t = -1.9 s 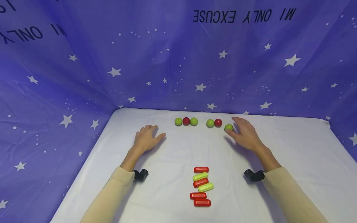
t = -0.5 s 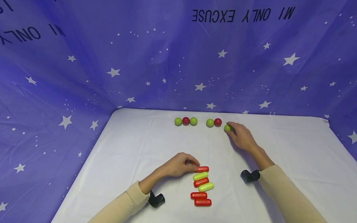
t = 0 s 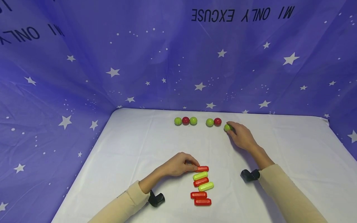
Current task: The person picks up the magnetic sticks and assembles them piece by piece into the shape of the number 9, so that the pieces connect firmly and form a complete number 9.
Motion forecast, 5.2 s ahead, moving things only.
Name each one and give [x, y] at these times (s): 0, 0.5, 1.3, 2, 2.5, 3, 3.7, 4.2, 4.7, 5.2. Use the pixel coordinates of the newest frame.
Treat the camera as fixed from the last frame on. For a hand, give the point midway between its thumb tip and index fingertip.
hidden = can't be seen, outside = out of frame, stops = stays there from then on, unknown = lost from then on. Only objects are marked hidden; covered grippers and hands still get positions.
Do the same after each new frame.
green magnetic ball: [228, 128] [222, 131] [212, 145] stops
red magnetic stick: [201, 168] [201, 169] [201, 169] [201, 169] [201, 169] [199, 162] [200, 148] [201, 145] stops
left hand: [197, 170] [197, 170] [197, 169] [197, 170] [196, 169] [194, 162] [195, 148] [197, 145] stops
right hand: [228, 127] [220, 130] [210, 146] stops

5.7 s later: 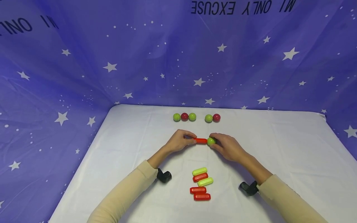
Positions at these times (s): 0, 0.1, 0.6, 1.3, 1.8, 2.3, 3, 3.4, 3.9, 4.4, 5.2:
green magnetic ball: [177, 117] [177, 117] [177, 117] [177, 117] [177, 117] [177, 117] [177, 117] [177, 117] [177, 119] [177, 126] [184, 135]
left hand: [196, 141] [196, 141] [195, 140] [185, 130] [176, 121] [175, 114] [177, 116] [177, 116] [177, 119] [177, 126] [185, 136]

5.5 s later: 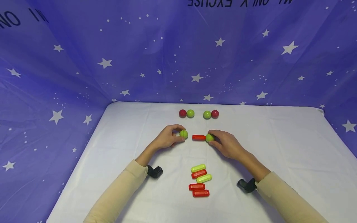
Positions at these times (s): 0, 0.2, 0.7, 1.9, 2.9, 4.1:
left hand: [184, 135] [185, 137] [187, 138] [189, 138] [188, 141] [198, 167]

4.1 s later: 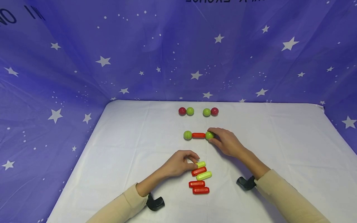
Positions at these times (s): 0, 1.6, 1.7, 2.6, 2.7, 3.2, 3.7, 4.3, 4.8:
yellow-green magnetic stick: [199, 165] [183, 156] [183, 156] [183, 155] [183, 155] [188, 150] [187, 147] stops
left hand: [197, 165] [185, 157] [185, 157] [185, 153] [184, 153] [187, 147] [187, 144] stops

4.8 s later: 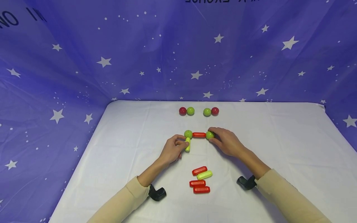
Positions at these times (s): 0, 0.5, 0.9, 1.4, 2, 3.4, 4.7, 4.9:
left hand: [186, 141] [186, 142] [186, 142] [185, 142] [184, 139] [182, 111] stops

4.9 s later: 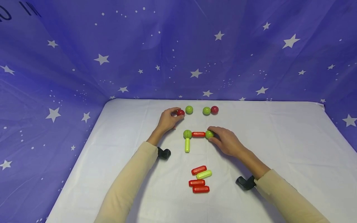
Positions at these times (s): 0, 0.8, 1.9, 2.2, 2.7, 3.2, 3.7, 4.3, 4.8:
red magnetic ball: [181, 113] [179, 119] [182, 137] [184, 145] [186, 156] stops
left hand: [181, 112] [180, 119] [183, 137] [185, 146] [187, 159] [187, 160] stops

